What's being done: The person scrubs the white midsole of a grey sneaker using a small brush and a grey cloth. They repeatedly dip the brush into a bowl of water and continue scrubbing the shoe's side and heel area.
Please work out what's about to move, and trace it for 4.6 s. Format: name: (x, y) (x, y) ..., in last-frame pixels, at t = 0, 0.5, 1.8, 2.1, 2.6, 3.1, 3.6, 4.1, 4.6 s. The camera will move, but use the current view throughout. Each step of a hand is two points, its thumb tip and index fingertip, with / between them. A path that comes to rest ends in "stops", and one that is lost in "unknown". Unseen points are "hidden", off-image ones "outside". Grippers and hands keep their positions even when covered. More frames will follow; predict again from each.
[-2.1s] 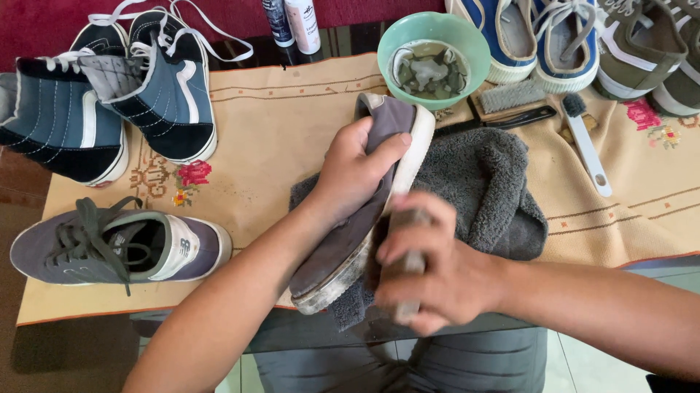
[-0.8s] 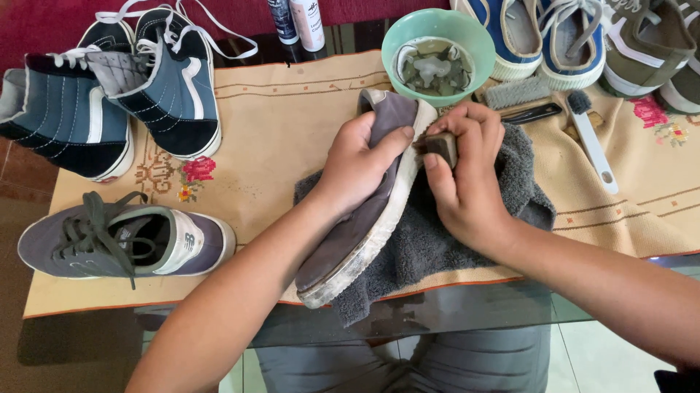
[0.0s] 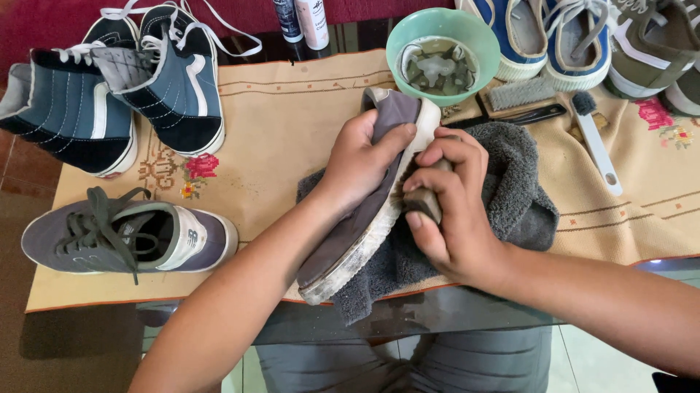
wooden scrub brush: (427, 191) (400, 265) (419, 206) (434, 183) (409, 254) (413, 241) (419, 218) (443, 151) (435, 175)
right hand: (414, 212)/(410, 183) (391, 319)/(375, 299) (398, 249)/(393, 225) (421, 213)/(416, 186) (397, 306)/(383, 284) (408, 296)/(393, 274) (405, 262)/(393, 237) (433, 161)/(426, 144) (420, 188)/(414, 167)

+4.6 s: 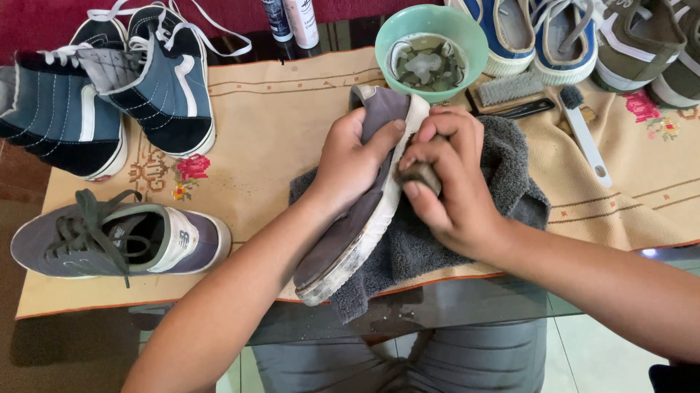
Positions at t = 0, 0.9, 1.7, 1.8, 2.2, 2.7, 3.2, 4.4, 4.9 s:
wooden scrub brush: (424, 169) (421, 176) (422, 177) (411, 201) (413, 198) (398, 262) (402, 258) (397, 258) (393, 280)
right hand: (410, 183)/(404, 162) (408, 189)/(402, 169) (410, 187)/(404, 169) (397, 249)/(385, 222) (395, 241)/(386, 218) (387, 321)/(373, 296) (389, 304)/(380, 288) (383, 310)/(375, 286) (398, 343)/(376, 312)

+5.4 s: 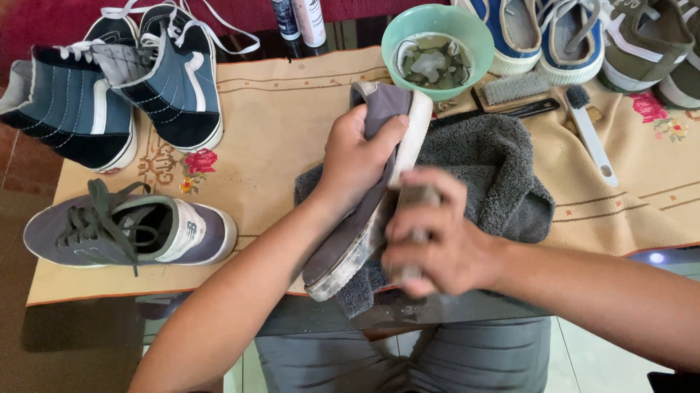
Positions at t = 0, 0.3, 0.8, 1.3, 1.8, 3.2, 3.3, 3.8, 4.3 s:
wooden scrub brush: (411, 231) (403, 249) (417, 207) (426, 165) (413, 213) (408, 205) (405, 226) (400, 247) (419, 191)
right hand: (404, 282)/(388, 259) (395, 302)/(383, 279) (400, 249)/(395, 230) (417, 183)/(419, 158) (398, 262)/(393, 234) (399, 247)/(390, 219) (397, 279)/(385, 252) (401, 304)/(382, 278) (412, 216)/(404, 194)

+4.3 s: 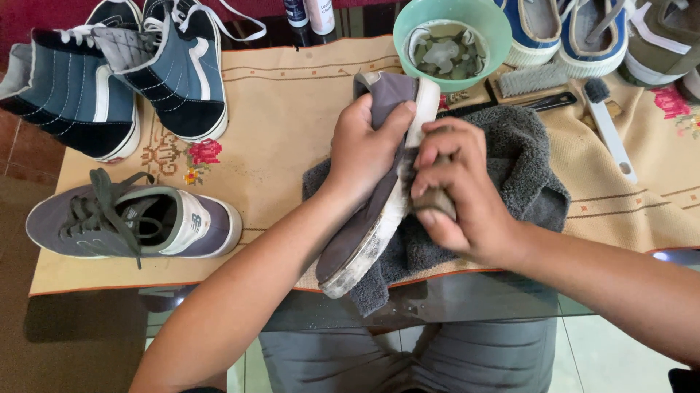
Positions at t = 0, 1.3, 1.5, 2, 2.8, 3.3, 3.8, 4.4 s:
wooden scrub brush: (433, 186) (429, 190) (431, 179) (437, 158) (438, 166) (444, 157) (436, 149) (418, 233)
right hand: (426, 212)/(417, 188) (415, 233)/(412, 188) (417, 216)/(417, 174) (424, 178)/(429, 145) (420, 184)/(428, 154) (442, 181)/(434, 147) (432, 173)/(430, 130) (416, 301)/(390, 250)

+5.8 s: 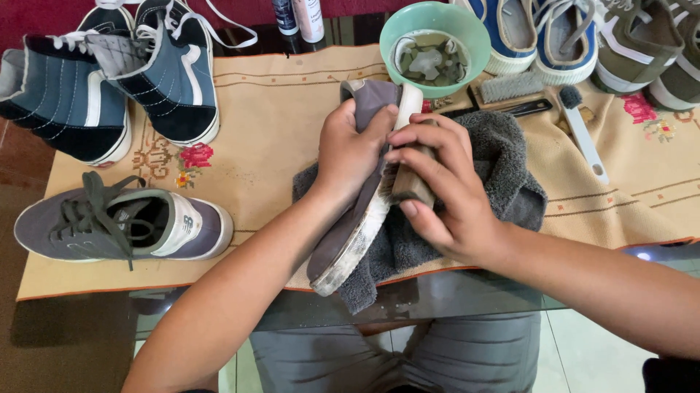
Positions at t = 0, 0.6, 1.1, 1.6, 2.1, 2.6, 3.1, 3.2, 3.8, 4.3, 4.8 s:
wooden scrub brush: (412, 175) (397, 252) (410, 183) (420, 162) (408, 227) (406, 197) (415, 157) (403, 193) (400, 187) (409, 159) (394, 221)
right hand: (407, 203)/(392, 157) (406, 315)/(365, 269) (406, 215)/(390, 165) (412, 191)/(405, 133) (414, 293)/(391, 224) (397, 254)/(393, 194) (404, 185)/(402, 118) (413, 233)/(391, 153) (401, 216)/(396, 156) (405, 183)/(409, 123) (393, 245)/(384, 191)

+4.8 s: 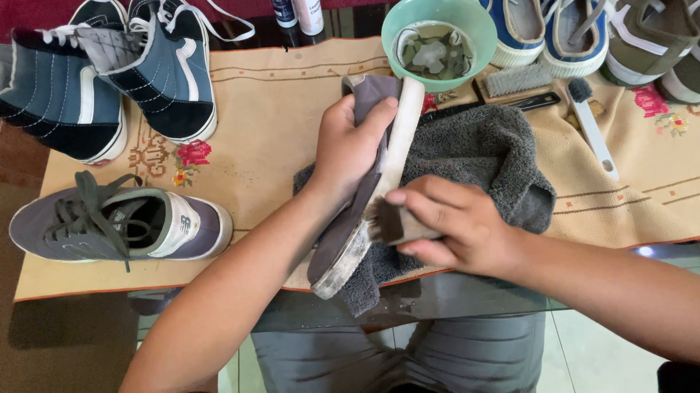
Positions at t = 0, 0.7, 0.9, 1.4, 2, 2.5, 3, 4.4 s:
grey sneaker with white sole: (371, 189) (370, 189) (367, 188) (364, 192) (356, 200) (360, 194) (364, 194) (374, 199)
wooden scrub brush: (400, 222) (408, 198) (420, 165) (405, 252) (423, 140) (404, 198) (410, 201) (429, 164)
left hand: (391, 98)/(387, 111) (391, 96)/(387, 111) (387, 96)/(384, 109) (402, 111)/(396, 120) (410, 125)/(421, 122) (405, 117)/(397, 130) (405, 99)/(397, 132) (384, 100)/(376, 136)
right hand: (399, 247)/(390, 191) (407, 225)/(405, 166) (414, 190)/(422, 129) (413, 263)/(388, 249) (414, 182)/(391, 129) (389, 267)/(376, 203) (404, 243)/(394, 194) (414, 180)/(409, 145)

